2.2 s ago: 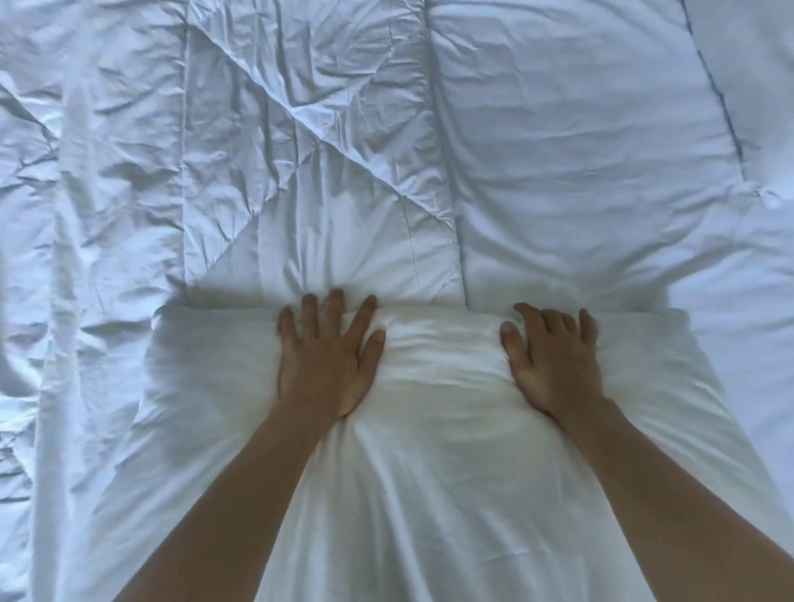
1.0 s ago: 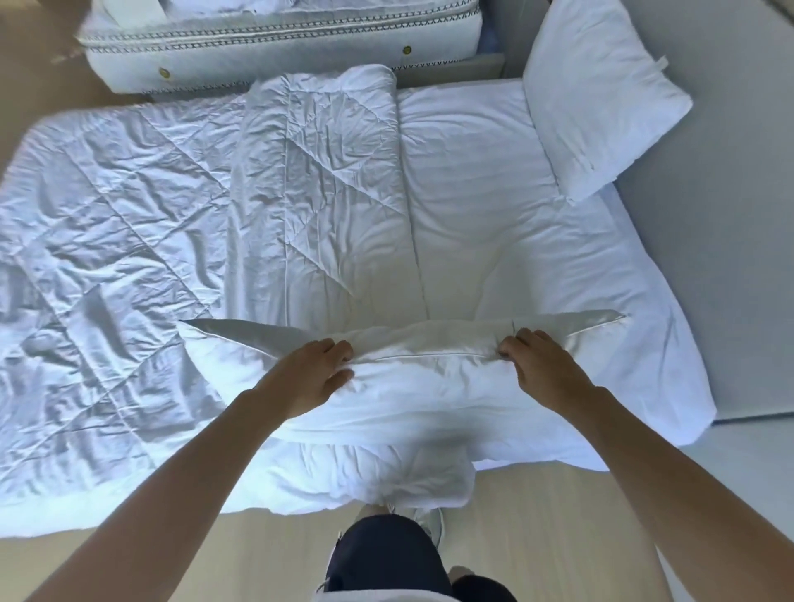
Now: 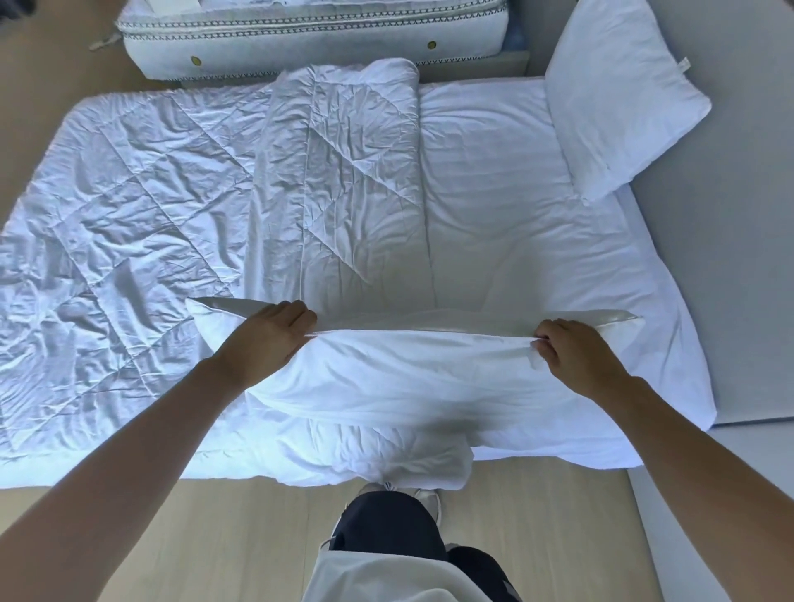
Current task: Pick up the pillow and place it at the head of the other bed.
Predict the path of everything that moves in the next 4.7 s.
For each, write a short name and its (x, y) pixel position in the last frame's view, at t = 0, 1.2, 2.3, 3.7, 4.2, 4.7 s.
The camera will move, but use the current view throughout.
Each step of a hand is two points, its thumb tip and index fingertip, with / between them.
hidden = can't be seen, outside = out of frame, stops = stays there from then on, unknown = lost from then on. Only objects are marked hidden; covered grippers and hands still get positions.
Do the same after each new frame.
plain white pillow: (419, 369) (534, 287) (737, 332) (713, 329) (724, 320) (714, 285)
left hand: (304, 330)/(301, 324) (467, 176)/(429, 165) outside/(774, 127) (791, 153)/(792, 141) (750, 178)/(734, 159) (671, 195)/(655, 181)
right hand: (541, 342)/(549, 344) (725, 298)/outside outside outside unknown

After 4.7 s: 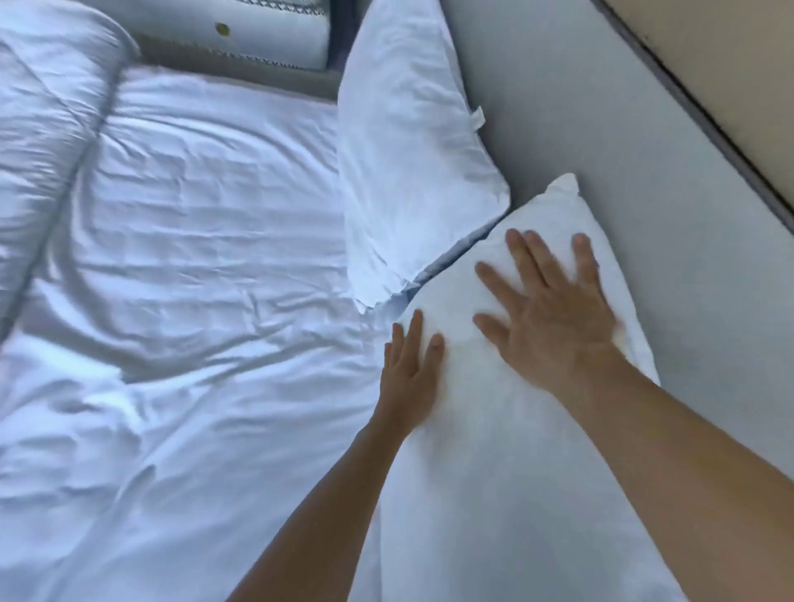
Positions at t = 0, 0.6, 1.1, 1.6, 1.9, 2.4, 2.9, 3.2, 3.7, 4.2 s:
plain white pillow: (521, 478) (527, 472) (512, 488) (508, 515) (508, 515) (508, 515) (517, 520) (522, 531) (523, 550) outside
left hand: (450, 348)/(431, 312) (362, 350)/(373, 358) (430, 354)/(409, 324) (445, 495)/(420, 441) outside/(443, 560) outside outside outside outside outside
right hand: (484, 307)/(491, 254) (487, 291)/(483, 242) (418, 376)/(417, 318) (439, 503)/(445, 422) (547, 530)/(570, 446) outside outside outside outside outside

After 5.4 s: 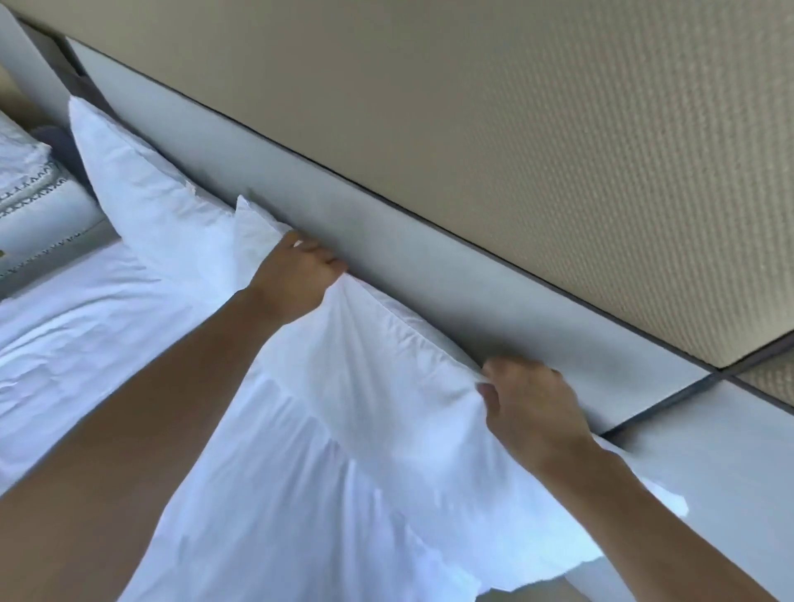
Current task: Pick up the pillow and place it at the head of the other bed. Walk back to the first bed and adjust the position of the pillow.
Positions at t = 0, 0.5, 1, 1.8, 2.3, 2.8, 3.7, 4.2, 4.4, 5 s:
plain white pillow: (409, 403) (404, 401) (415, 397) (381, 349) stops
left hand: (305, 275)/(327, 275) (223, 327)/(247, 354) (231, 230)/(269, 260) outside unknown
right hand: (489, 384)/(492, 385) (362, 487)/(340, 464) (426, 387)/(422, 327) outside/(486, 551) unknown

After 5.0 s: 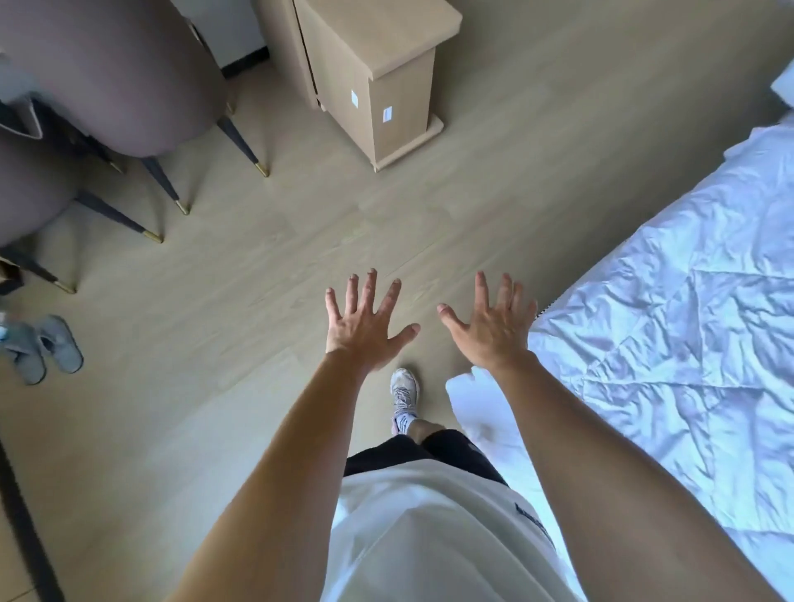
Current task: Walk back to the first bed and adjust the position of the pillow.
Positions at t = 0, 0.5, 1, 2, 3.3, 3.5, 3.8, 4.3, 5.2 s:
left hand: (417, 323)/(394, 277) (474, 165)/(464, 143) (553, 44)/(551, 39) outside outside outside outside outside outside
right hand: (443, 306)/(486, 273) (493, 176)/(527, 158) (583, 49)/(612, 68) outside outside outside outside outside outside

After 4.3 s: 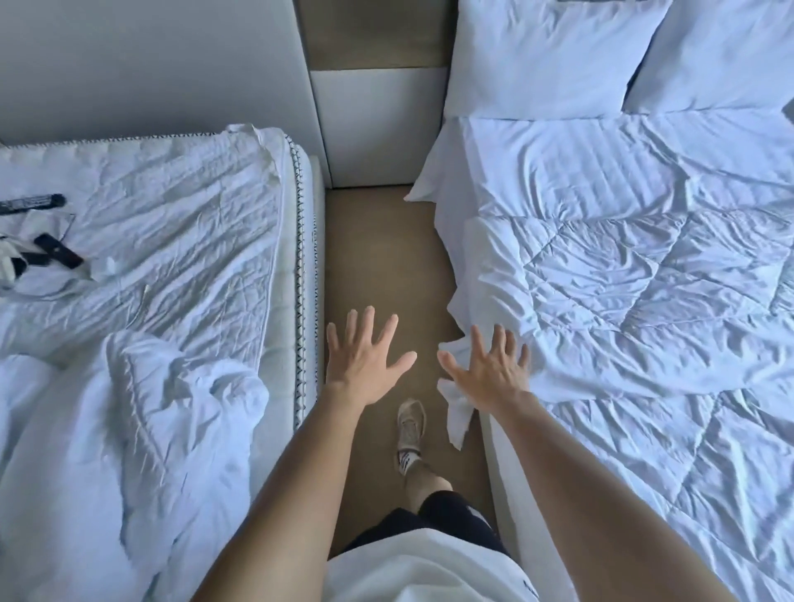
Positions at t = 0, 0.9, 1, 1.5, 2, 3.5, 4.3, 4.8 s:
white pillow with a tag: (546, 56) (546, 56) (546, 56) (546, 56) (544, 64) (546, 19) (570, 51) (569, 51)
left hand: (411, 350)/(390, 314) (450, 97)/(441, 87) (462, 75)/(454, 68) (528, 7)/outside (553, 14)/(548, 18) outside (603, 62)/(618, 54) (604, 58)/(619, 51)
right hand: (444, 349)/(477, 324) (472, 106)/(497, 111) (482, 88)/(507, 94) (574, 33)/(594, 28) (626, 19)/(620, 17) outside (619, 72)/(629, 84) (617, 109)/(608, 116)

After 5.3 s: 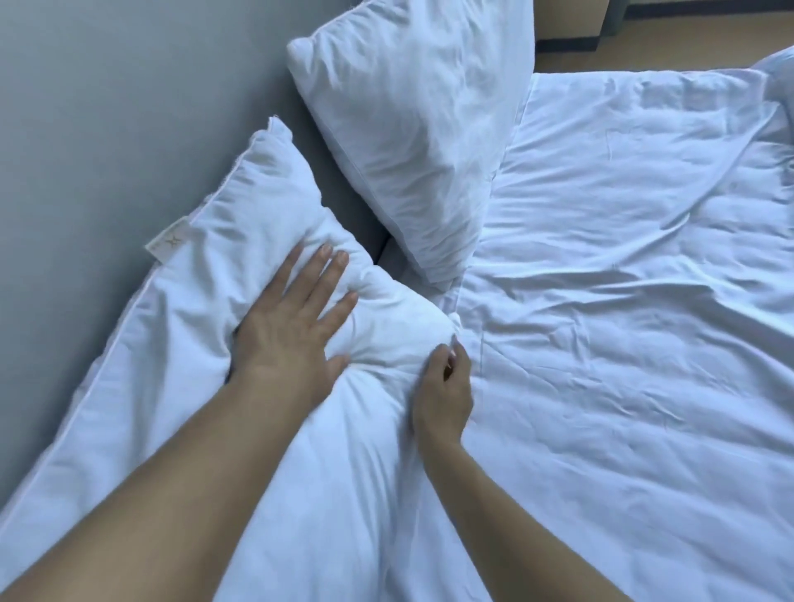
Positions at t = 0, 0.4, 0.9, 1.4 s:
white pillow with a tag: (236, 447) (170, 564) outside outside
left hand: (351, 337)/(360, 272) (343, 501)/(355, 412) outside unknown
right hand: (446, 349)/(455, 340) (362, 468)/(392, 439) outside unknown

